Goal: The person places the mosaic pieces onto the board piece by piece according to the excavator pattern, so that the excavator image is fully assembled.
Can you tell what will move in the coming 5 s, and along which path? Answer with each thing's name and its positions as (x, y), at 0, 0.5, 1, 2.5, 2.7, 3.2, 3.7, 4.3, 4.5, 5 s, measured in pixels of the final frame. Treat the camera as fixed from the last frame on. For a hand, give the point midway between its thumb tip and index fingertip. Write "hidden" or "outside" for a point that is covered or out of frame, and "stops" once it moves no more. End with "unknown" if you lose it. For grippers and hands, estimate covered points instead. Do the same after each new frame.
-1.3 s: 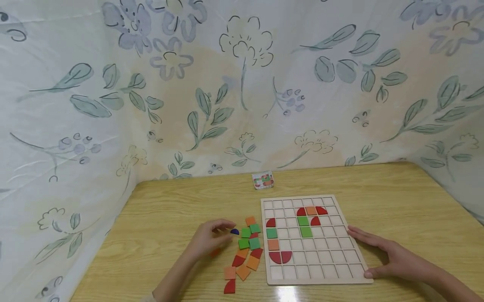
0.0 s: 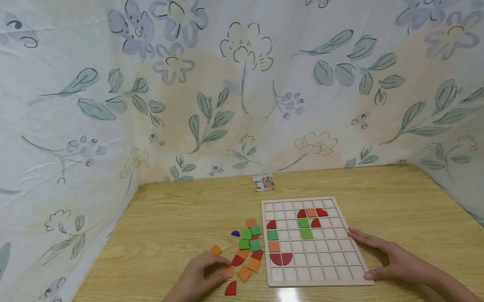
salmon-orange square tile: (228, 272) (226, 264) (244, 246) (293, 222) stops
left hand: (232, 272) (228, 265) (247, 247) (296, 222) (295, 222) (262, 225) (259, 244) stops

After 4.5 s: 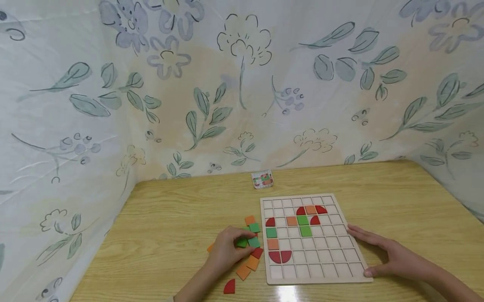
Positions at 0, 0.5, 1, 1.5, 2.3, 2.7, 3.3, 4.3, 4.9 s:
teal-green square tile: (254, 242) (256, 242) (256, 243) (255, 242) (255, 243) (255, 242) (254, 242) (252, 252) (253, 252)
left hand: (257, 244) (257, 241) (260, 246) (259, 245) (260, 244) (259, 243) (259, 245) (255, 254) (257, 256)

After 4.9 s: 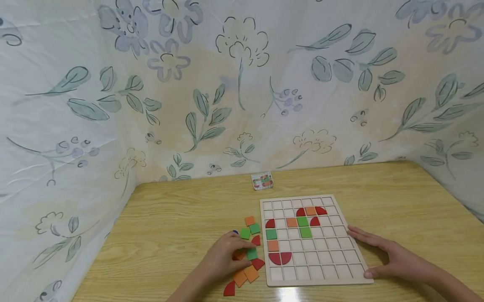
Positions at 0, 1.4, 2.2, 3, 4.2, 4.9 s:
teal-green square tile: (252, 253) (280, 222) stops
left hand: (256, 257) (283, 224) (283, 223) (245, 226) (249, 233) (249, 231)

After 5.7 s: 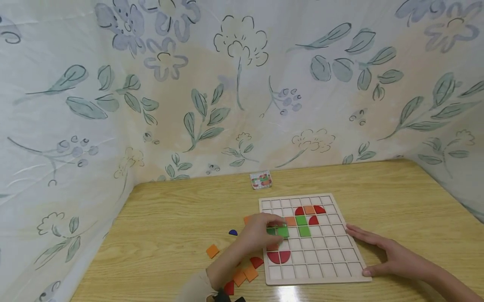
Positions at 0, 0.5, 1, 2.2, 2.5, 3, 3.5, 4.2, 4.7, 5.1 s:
bright green square tile: (282, 232) (310, 229) (315, 230) stops
left hand: (288, 233) (315, 231) (321, 232) (277, 228) (243, 226) (221, 238) (243, 242) (250, 244) (246, 244) (246, 245)

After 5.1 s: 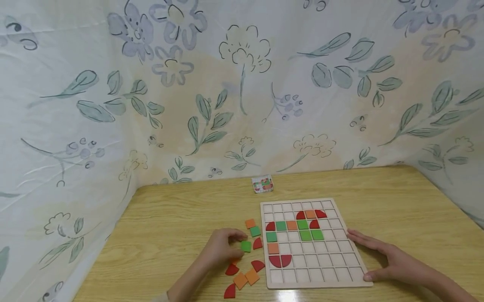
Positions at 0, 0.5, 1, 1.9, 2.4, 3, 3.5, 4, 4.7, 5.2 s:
bright green square tile: (246, 247) (251, 237) (288, 227) (323, 222) stops
left hand: (248, 247) (254, 239) (290, 231) (328, 225) (328, 225) (303, 221) (266, 224) (260, 229) (257, 233) (253, 233)

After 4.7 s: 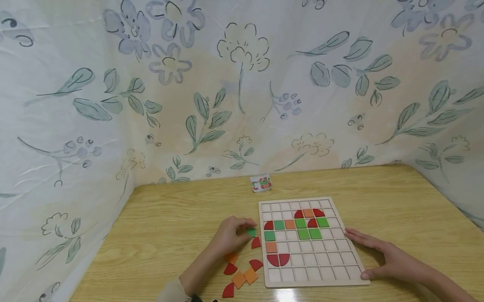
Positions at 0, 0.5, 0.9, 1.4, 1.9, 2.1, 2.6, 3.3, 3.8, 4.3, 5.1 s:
teal-green square tile: (252, 232) (251, 232) (249, 228) (265, 225) (306, 227) (318, 230) (327, 232) stops
left hand: (256, 233) (252, 233) (251, 229) (265, 225) (307, 229) (319, 231) (329, 234) (329, 233) (321, 229) (270, 219) (239, 231)

